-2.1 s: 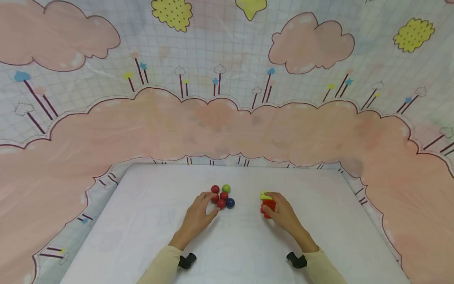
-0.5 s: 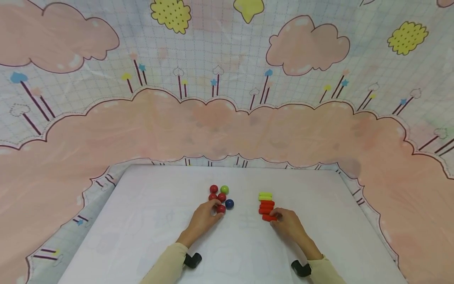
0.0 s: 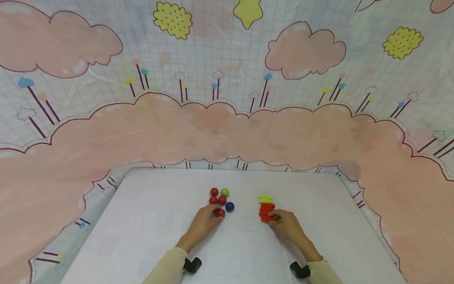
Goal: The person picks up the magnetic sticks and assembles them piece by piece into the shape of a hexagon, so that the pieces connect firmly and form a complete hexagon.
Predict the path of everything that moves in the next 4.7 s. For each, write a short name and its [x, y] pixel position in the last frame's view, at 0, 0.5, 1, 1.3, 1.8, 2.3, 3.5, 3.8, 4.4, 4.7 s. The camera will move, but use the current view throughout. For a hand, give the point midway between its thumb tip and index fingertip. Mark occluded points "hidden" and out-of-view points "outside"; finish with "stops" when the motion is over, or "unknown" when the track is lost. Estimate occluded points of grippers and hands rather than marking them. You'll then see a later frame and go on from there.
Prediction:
red magnetic ball: [221, 213] [218, 213] [215, 210] [214, 209] [215, 209] [219, 209] [212, 221] [208, 221] [200, 222] [197, 221]
red magnetic stick: [268, 219] [264, 212] [255, 209] [249, 208] [242, 209] [237, 210] [225, 217] [222, 217] [212, 217] [210, 217]
left hand: [217, 213] [214, 214] [212, 210] [211, 209] [211, 209] [215, 209] [217, 219] [212, 219] [204, 219] [204, 218]
right hand: [264, 221] [260, 214] [252, 211] [246, 210] [238, 210] [234, 210] [224, 214] [227, 212] [226, 202] [221, 200]

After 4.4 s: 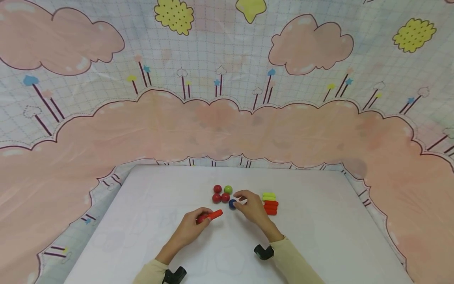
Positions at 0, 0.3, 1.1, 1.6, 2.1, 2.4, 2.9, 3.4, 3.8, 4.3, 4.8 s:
red magnetic ball: [202, 219] [200, 218] [200, 219] [198, 219] [199, 217] [201, 215] [205, 208] [211, 206] [211, 209] hidden hidden
red magnetic stick: [215, 215] [213, 214] [212, 213] [210, 213] [211, 211] [213, 210] [217, 202] [223, 201] [223, 204] [218, 210] [211, 212]
red magnetic ball: [226, 198] [226, 198] [226, 197] [227, 195] [232, 193] [234, 192] [236, 192] [238, 194] [235, 200] [230, 204] [222, 206]
left hand: [207, 216] [206, 215] [208, 215] [207, 215] [208, 213] [209, 211] [214, 204] [220, 202] [221, 206] [223, 207] [217, 208]
right hand: [229, 200] [224, 197] [220, 197] [221, 194] [227, 192] [229, 192] [232, 192] [233, 193] [231, 198] [229, 203] [242, 203]

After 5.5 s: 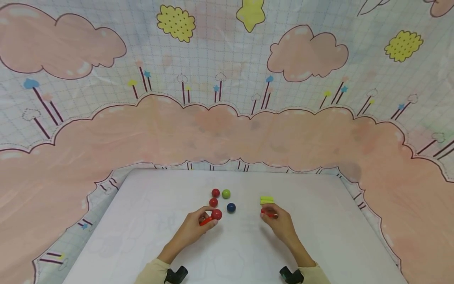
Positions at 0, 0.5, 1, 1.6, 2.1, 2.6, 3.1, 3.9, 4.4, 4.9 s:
red magnetic ball: [216, 215] [214, 216] [214, 220] [213, 223] [213, 223] [216, 220] stops
red magnetic stick: [271, 216] [271, 216] [268, 216] [268, 217] [267, 217] [262, 212] [254, 212] [241, 217] [235, 219] [230, 219]
right hand: [257, 211] [261, 213] [265, 217] [266, 219] [266, 219] [261, 213] [252, 213] [238, 217] [232, 218] [227, 219]

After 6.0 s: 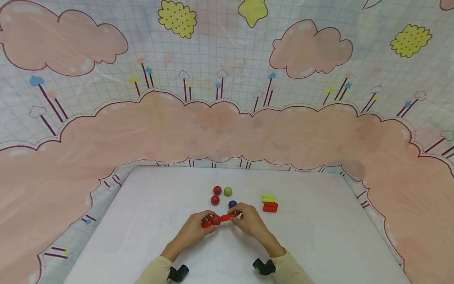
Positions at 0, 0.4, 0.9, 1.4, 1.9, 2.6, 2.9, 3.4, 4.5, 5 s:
red magnetic stick: [228, 217] [223, 219] [219, 222] [217, 224] [215, 223] [213, 224] [213, 224] [213, 223] [216, 218] [218, 217]
red magnetic ball: [215, 200] [215, 200] [215, 200] [215, 200] [215, 200] [215, 200] [215, 200] [218, 196] [233, 203] [233, 210]
right hand: [225, 217] [222, 218] [223, 211] [228, 198] [216, 195] [211, 199] [210, 200] [213, 196] [228, 201] [228, 209]

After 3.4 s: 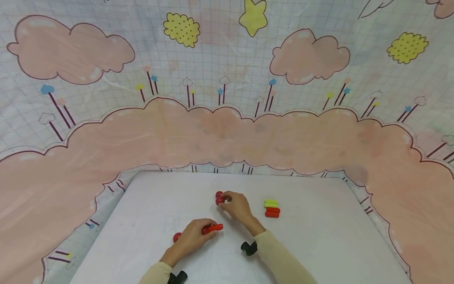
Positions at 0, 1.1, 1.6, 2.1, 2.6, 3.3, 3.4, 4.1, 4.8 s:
red magnetic ball: [220, 200] [234, 207] [235, 214] [232, 219] [227, 223] stops
left hand: [212, 229] [215, 224] [218, 222] [219, 223] stops
right hand: [215, 201] [230, 206] [230, 213] [228, 218] [225, 222] [249, 214] [252, 213] [266, 210] [269, 215]

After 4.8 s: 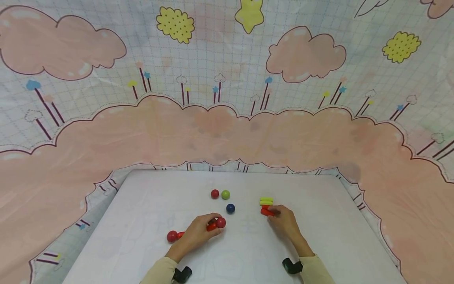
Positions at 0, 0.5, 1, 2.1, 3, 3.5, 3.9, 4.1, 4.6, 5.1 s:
red magnetic ball: [172, 237] [172, 237] [171, 236] [171, 237] [164, 233] [163, 236] stops
red magnetic ball: [221, 222] [220, 223] [220, 222] [220, 223] [214, 225] stops
red magnetic stick: [267, 213] [266, 214] [258, 214] [238, 219] [225, 222] [223, 221] stops
right hand: [265, 214] [263, 215] [255, 215] [234, 219] [223, 221] [227, 209] [225, 204] [224, 206] stops

